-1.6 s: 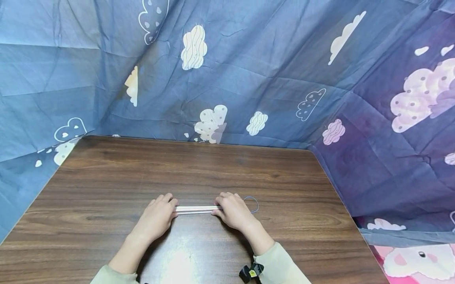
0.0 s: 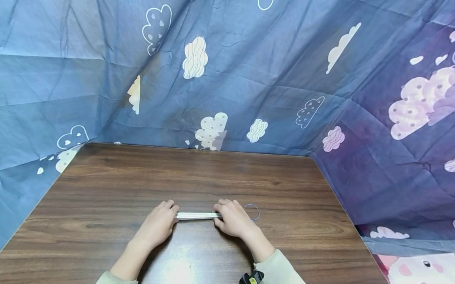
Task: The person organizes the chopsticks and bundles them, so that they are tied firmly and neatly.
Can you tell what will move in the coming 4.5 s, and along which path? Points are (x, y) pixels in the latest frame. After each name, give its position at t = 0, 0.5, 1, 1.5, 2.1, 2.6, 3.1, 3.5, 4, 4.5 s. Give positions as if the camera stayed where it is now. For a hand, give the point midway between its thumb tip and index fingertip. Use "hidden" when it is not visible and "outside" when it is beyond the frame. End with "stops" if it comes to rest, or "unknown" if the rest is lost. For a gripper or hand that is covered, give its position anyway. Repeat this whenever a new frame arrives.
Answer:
bunch of pale chopsticks: (198, 215) (197, 215) (197, 216) (197, 217) (197, 217) (197, 218) (196, 211) (193, 207) (190, 204) (189, 202)
left hand: (185, 217) (184, 216) (184, 216) (184, 219) (185, 219) (186, 221) (180, 212) (175, 207) (172, 195) (173, 194)
right hand: (222, 217) (221, 216) (222, 217) (223, 220) (223, 220) (221, 220) (218, 214) (214, 208) (213, 202) (226, 193)

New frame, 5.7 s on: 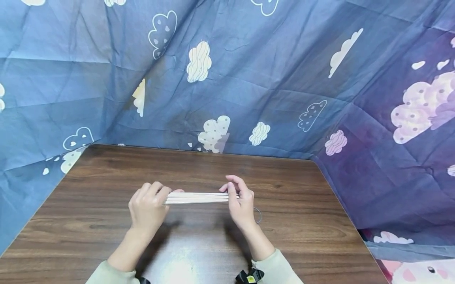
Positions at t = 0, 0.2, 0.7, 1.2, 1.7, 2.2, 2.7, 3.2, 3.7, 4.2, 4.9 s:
blue rubber band: (256, 216) (256, 216) (256, 216) (256, 216) (256, 216) (256, 216) (251, 215) (242, 208) (236, 188) (234, 187) (229, 191)
left hand: (180, 191) (179, 194) (178, 192) (180, 195) (170, 194) (166, 193) (166, 192) (170, 192) (171, 193) (170, 193) (168, 192)
right hand: (235, 181) (237, 178) (247, 168) (241, 169) (242, 172) (245, 182) (255, 211) (252, 199) (246, 190) (245, 190) (242, 198)

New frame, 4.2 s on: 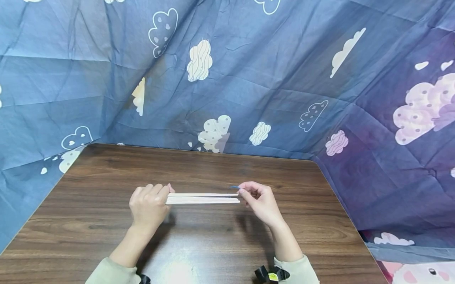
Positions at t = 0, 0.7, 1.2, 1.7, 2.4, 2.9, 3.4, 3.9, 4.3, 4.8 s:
blue rubber band: (235, 189) (231, 193) (234, 199) (216, 206) (227, 203) (231, 212) (224, 207) (219, 202) (216, 207) (220, 202)
left hand: (170, 193) (168, 193) (167, 194) (167, 188) (170, 189) (165, 191) (165, 192) (160, 189) stops
right hand: (246, 191) (243, 199) (235, 205) (212, 221) (231, 198) (242, 199) (230, 211) (218, 216) (211, 223) (232, 208)

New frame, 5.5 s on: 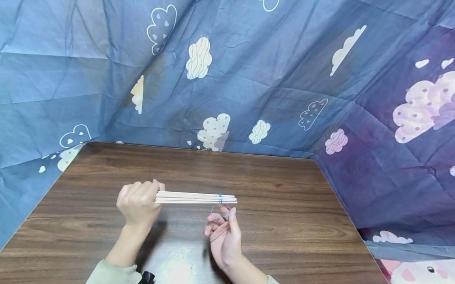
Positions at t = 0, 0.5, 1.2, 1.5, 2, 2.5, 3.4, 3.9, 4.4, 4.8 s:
bunch of pale chopsticks: (182, 198) (181, 200) (185, 202) (185, 200) (191, 201) (191, 201) (196, 202) (198, 205) (199, 216) (198, 212)
blue rubber band: (220, 204) (222, 207) (225, 207) (224, 202) (226, 202) (224, 204) (223, 205) (220, 206) (222, 219) (221, 214)
left hand: (158, 190) (158, 192) (161, 192) (161, 191) (168, 193) (167, 192) (174, 194) (176, 196) (179, 204) (176, 204)
right hand: (235, 207) (239, 210) (243, 195) (235, 204) (230, 205) (230, 205) (228, 206) (230, 209) (221, 219) (226, 215)

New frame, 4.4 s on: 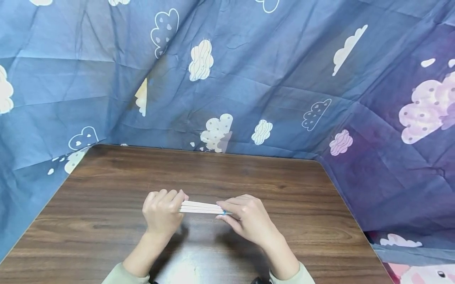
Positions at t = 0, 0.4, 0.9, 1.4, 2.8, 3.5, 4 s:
bunch of pale chopsticks: (203, 208) (202, 205) (205, 207) (203, 204) (204, 207) (199, 201) (201, 198)
blue rubber band: (225, 211) (223, 207) (221, 206) (219, 206) (208, 208) (198, 201) (201, 198)
right hand: (224, 211) (228, 207) (220, 206) (225, 206) (214, 208) (225, 201) (227, 197)

